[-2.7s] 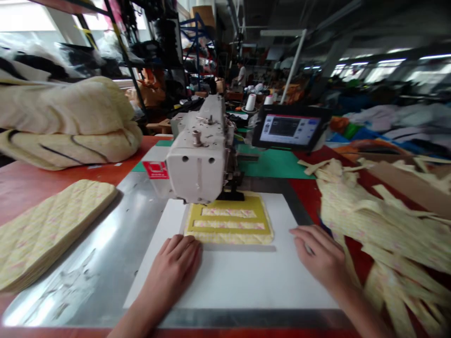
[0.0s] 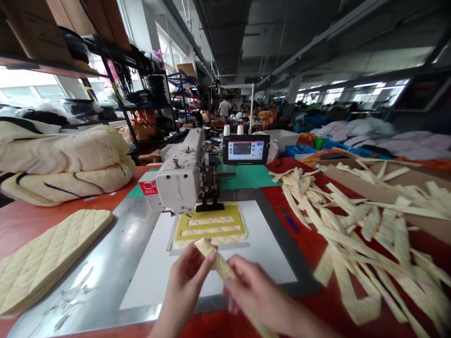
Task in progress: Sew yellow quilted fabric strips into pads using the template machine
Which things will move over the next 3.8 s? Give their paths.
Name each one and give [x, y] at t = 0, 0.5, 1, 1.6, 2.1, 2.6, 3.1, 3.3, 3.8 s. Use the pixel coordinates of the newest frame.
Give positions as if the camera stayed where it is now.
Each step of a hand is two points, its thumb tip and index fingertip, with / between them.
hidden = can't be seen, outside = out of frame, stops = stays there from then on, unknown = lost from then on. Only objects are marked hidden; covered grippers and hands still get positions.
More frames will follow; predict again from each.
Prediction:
yellow fabric strip: [236, 286] [216, 282] [213, 287] [224, 289] [226, 277] [218, 219] [214, 219] [216, 219] [218, 218]
left hand: [209, 256]/[207, 248] [214, 251]/[214, 255] [207, 247]/[207, 249] [208, 249]/[207, 251] [204, 248]/[198, 245] [178, 244]/[180, 246] [183, 228]/[189, 225] [187, 229]/[193, 224] [188, 229]/[193, 226]
right hand: [226, 272]/[226, 280] [210, 242]/[209, 244] [209, 246]/[210, 246] [213, 242]/[212, 246] [208, 241]/[210, 245] [194, 225]/[193, 229] [195, 229]/[190, 230] [197, 229]/[188, 226] [209, 226]/[198, 224]

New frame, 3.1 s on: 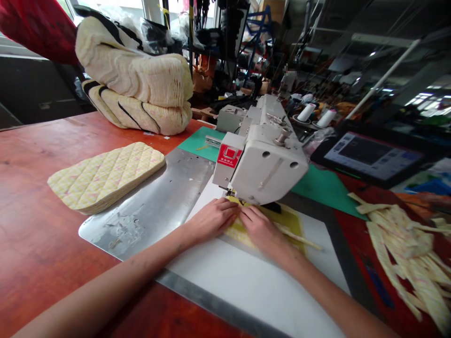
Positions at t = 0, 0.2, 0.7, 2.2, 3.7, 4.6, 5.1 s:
yellow fabric strip: [279, 227] [281, 228] [282, 227] [281, 227] [225, 214] [228, 215] [230, 209]
left hand: [238, 218]/[242, 216] [241, 220]/[246, 216] [241, 221]/[245, 218] [239, 231]/[245, 230] [241, 230]/[240, 229] [242, 234]/[244, 233] [250, 234]/[250, 233]
right hand: [245, 221]/[237, 218] [248, 223]/[237, 213] [262, 227]/[249, 217] [272, 229]/[257, 218] [245, 233]/[241, 224] [246, 233]/[240, 228] [251, 231]/[247, 228]

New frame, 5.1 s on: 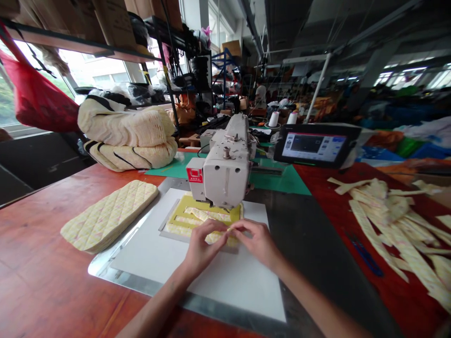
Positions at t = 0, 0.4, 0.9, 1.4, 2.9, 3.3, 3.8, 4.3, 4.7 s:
yellow fabric strip: [211, 218] [210, 216] [209, 208] [208, 207] [207, 210] [207, 211] [207, 211] [209, 212] [210, 207]
left hand: [228, 234]/[229, 234] [241, 238]/[242, 239] [232, 225]/[227, 225] [233, 227]/[230, 225] [223, 223]/[232, 219] [221, 226]/[231, 218] [219, 227]/[230, 217] [220, 226]/[228, 220] [220, 222]/[227, 216]
right hand: [231, 232]/[230, 232] [249, 222]/[249, 212] [253, 213]/[254, 209] [253, 214]/[253, 210] [235, 229]/[229, 222] [236, 231]/[229, 223] [235, 231]/[228, 221] [240, 230]/[233, 222] [240, 225]/[232, 219]

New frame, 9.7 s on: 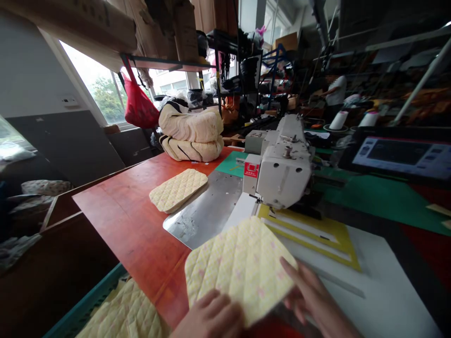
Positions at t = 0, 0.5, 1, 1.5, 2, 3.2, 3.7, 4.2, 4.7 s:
yellow quilted pad: [241, 269] [297, 282] [302, 239] [300, 238] stops
yellow fabric strip: hidden hidden hidden hidden hidden hidden outside [291, 297] [297, 308]
left hand: [239, 322]/[238, 316] [266, 299]/[276, 289] [263, 243]/[268, 239] [262, 238]/[269, 233] [258, 237]/[261, 241] [258, 242]/[260, 240] [262, 250]/[266, 237] [293, 239]/[288, 236] [296, 256]/[292, 252]
right hand: [278, 260]/[274, 262] [364, 323]/[354, 327] [348, 270]/[360, 271] [349, 268]/[360, 270] [351, 271]/[362, 272] unknown

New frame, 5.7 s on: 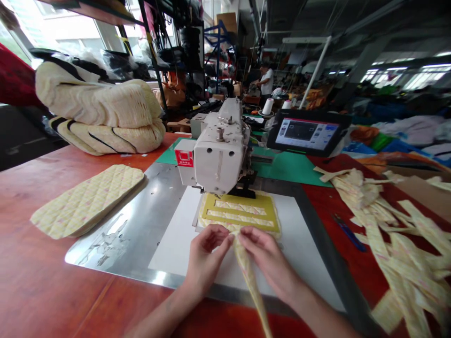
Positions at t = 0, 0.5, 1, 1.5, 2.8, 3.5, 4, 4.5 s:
yellow fabric strip: [250, 280] [252, 207] [250, 210] [251, 209] [253, 209] [226, 210] [198, 204] [195, 205]
left hand: [233, 235]/[229, 233] [207, 223]/[211, 219] [212, 214]/[218, 208] [214, 214]/[218, 210] [217, 219]/[221, 217] [236, 224]/[243, 212] [206, 213]/[206, 219] [206, 214]/[205, 216]
right hand: [240, 232]/[237, 232] [223, 207]/[221, 209] [223, 210]/[215, 207] [231, 212]/[223, 207] [246, 212]/[241, 207] [250, 216]/[246, 215] [211, 212]/[212, 210] [211, 214]/[212, 213]

